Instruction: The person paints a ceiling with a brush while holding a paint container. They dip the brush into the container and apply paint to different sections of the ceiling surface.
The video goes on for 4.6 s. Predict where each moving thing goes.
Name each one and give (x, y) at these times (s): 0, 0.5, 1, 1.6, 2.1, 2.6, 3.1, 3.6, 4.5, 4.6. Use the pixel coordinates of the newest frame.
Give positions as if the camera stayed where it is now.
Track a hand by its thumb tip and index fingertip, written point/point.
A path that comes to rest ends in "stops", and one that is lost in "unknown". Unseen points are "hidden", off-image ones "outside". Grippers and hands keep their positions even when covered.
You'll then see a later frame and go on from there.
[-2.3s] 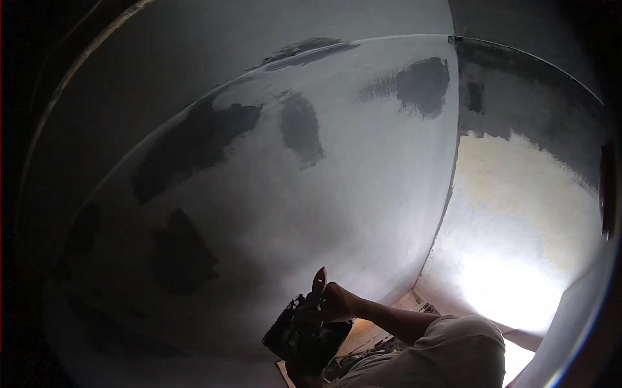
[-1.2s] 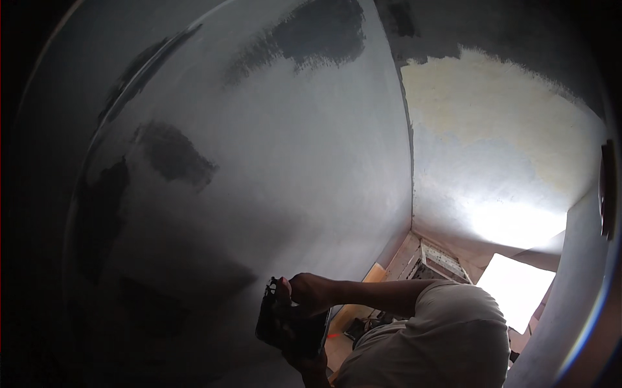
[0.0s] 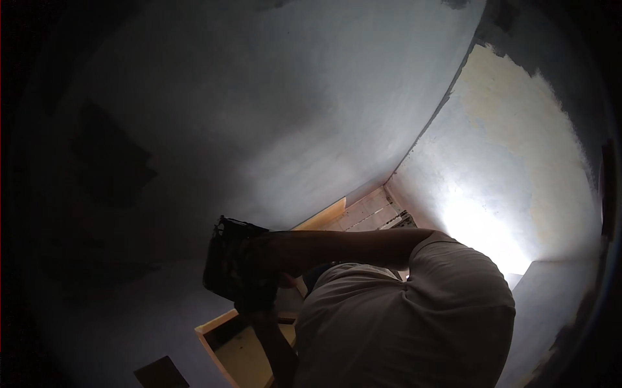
square paint container: (236, 264) (244, 277) (258, 269) (267, 260) (263, 258) (253, 236) (246, 248) (222, 280) (237, 340) (239, 344)
paint brush: (243, 262) (247, 279) (257, 262) (307, 254) (291, 249) (283, 223) (276, 233) (255, 249) (247, 307) (249, 309)
left hand: (262, 286)/(246, 279) (280, 302)/(254, 297) (259, 303)/(261, 287) (272, 296)/(270, 274) (268, 309)/(263, 284) (266, 347)/(260, 332) outside outside (424, 273)/(425, 277) (421, 272)/(420, 275)
right hand: (273, 275)/(260, 275) (289, 296)/(281, 294) (272, 264)/(251, 254) (297, 217)/(276, 214) (303, 224)/(284, 210) (288, 225)/(284, 214) (291, 230)/(278, 229) (258, 262)/(245, 243) (248, 309)/(228, 303) (249, 312)/(228, 306)

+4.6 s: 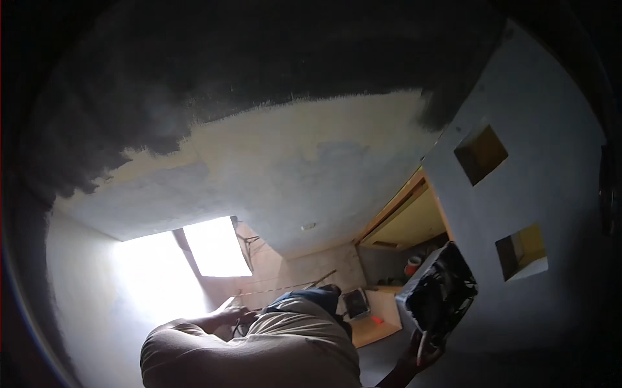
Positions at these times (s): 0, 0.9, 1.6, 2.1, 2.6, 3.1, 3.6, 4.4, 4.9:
square paint container: (439, 293) (428, 263) (414, 257) (406, 254) (407, 250) (397, 252) (350, 272) (334, 265) (339, 262)
paint brush: (425, 332) (441, 300) (431, 290) (420, 292) (430, 287) (414, 290) (381, 303) (376, 310) (400, 287)
left hand: (256, 317)/(255, 307) (266, 318)/(257, 321) (298, 322)/(288, 324) (291, 322)/(281, 326) (293, 324)/(282, 327) (296, 329)/(285, 332) (298, 308)/(323, 289) (309, 310)/(321, 283) (321, 310)/(329, 280)
right hand: (425, 332)/(441, 332) (426, 311)/(439, 301) (427, 292)/(435, 279) (436, 291)/(434, 279) (428, 289)/(437, 268) (438, 279)/(425, 272) (410, 276)/(400, 267) (371, 314)/(364, 303) (387, 298)/(392, 282)

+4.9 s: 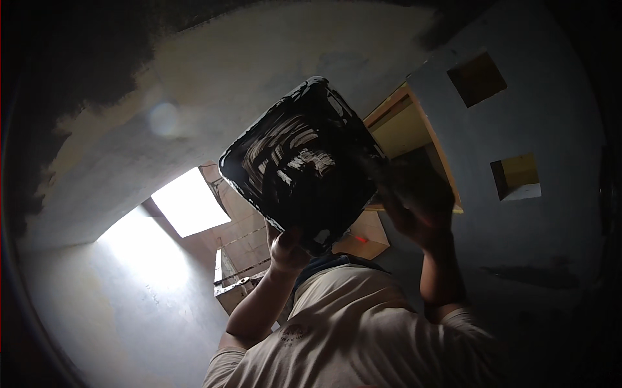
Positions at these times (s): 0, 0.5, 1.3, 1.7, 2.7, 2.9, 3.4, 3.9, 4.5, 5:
square paint container: (303, 163) (297, 165) (306, 152) (308, 153) (316, 153) (314, 149) (313, 147) (313, 141) (302, 142) (282, 173)
paint brush: (391, 182) (356, 200) (360, 198) (393, 153) (426, 204) (430, 198) (416, 175) (424, 162) (466, 67) outside
left hand: (292, 231)/(295, 191) (288, 224)/(291, 178) (284, 208)/(288, 159) (293, 207)/(286, 151) (287, 190)/(291, 150) (299, 187)/(294, 149) (291, 196)/(310, 164) (289, 194)/(309, 161) (288, 194)/(293, 158) (276, 205)/(280, 172)
right hand: (376, 200)/(379, 175) (347, 212)/(341, 201) (337, 202)/(330, 190) (408, 148)/(400, 149) (419, 230)/(407, 208) (445, 229)/(441, 209) (441, 179)/(436, 174) (460, 184)/(449, 173) (482, 93)/(477, 74) outside

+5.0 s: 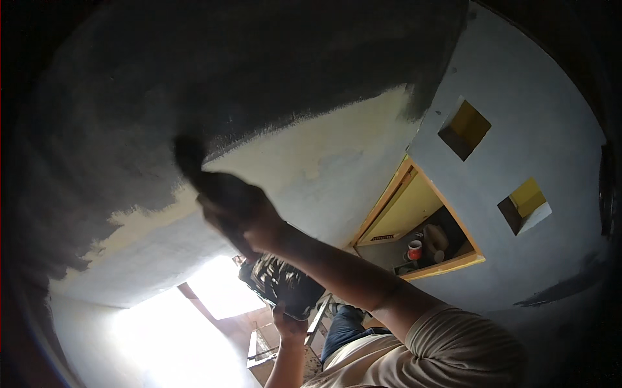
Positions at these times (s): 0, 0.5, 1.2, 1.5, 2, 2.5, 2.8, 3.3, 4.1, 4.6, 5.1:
square paint container: (284, 281) (291, 276) (291, 279) (292, 267) (280, 290) (277, 295) (285, 269) (290, 291) (301, 284) (292, 283) (296, 295)
paint brush: (206, 186) (409, 100) (409, 121) (176, 202) (214, 165) (381, 132) (150, 222) (409, 102) (326, 112) (268, 127) (182, 181)
left hand: (280, 304)/(284, 279) (285, 309)/(280, 285) (288, 310)/(278, 287) (290, 303)/(288, 285) (282, 313)/(274, 291) (275, 323)/(263, 301) (277, 312)/(274, 295) (282, 321)/(279, 300) (284, 312)/(286, 291) (279, 309)/(284, 291) (284, 321)/(288, 304)
right hand: (219, 191)/(213, 169) (386, 107)/(390, 94) (382, 123)/(395, 108) (195, 223)/(186, 194) (217, 188)/(218, 178) (357, 136)/(361, 126) (173, 238)/(156, 215) (403, 106)/(405, 95) (330, 114)/(327, 106) (257, 147)/(260, 124) (196, 211)/(176, 189)

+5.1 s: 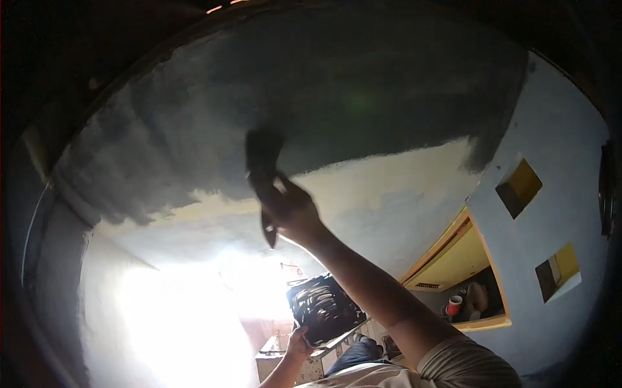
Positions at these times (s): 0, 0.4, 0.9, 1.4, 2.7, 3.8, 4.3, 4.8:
square paint container: (326, 308) (323, 310) (314, 315) (322, 312) (329, 309) (328, 310) (309, 313) hidden
paint brush: (264, 179) (272, 198) (443, 168) (443, 164) (421, 177) (362, 189) (473, 160) (487, 157)
left hand: (305, 327)/(315, 314) (305, 330)/(313, 316) (291, 337)/(303, 323) (295, 333)/(308, 314) (298, 327)/(312, 312) (296, 325)/(309, 313) (283, 329)/(297, 315) unknown
right hand: (269, 206)/(258, 185) (280, 210)/(275, 194) (435, 167)/(436, 161) (430, 168)/(430, 161) (427, 183)/(427, 176) (367, 199)/(368, 188) (471, 156)/(474, 152) (483, 156)/(484, 154)

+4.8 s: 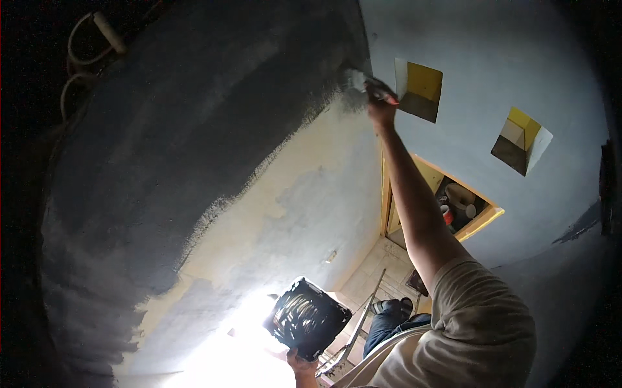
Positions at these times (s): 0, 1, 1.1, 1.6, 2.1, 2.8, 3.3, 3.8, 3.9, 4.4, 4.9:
square paint container: hidden hidden (314, 314) (315, 316) (314, 314) (314, 311) (309, 319) (308, 322) (305, 328) (309, 323) (314, 317)
paint brush: (369, 85) (342, 121) (343, 124) (367, 108) (378, 86) (309, 95) (351, 108) (360, 101) (370, 90) (284, 169) (277, 187)
right hand: (365, 87)/(365, 85) (342, 120)/(343, 116) (348, 124)/(349, 121) (356, 110)/(359, 106) (361, 94)/(361, 91) (308, 103)/(310, 92) (348, 111)/(346, 104) (353, 108)/(356, 103) (368, 94)/(369, 90) (283, 184)/(282, 173) (276, 197)/(272, 183)

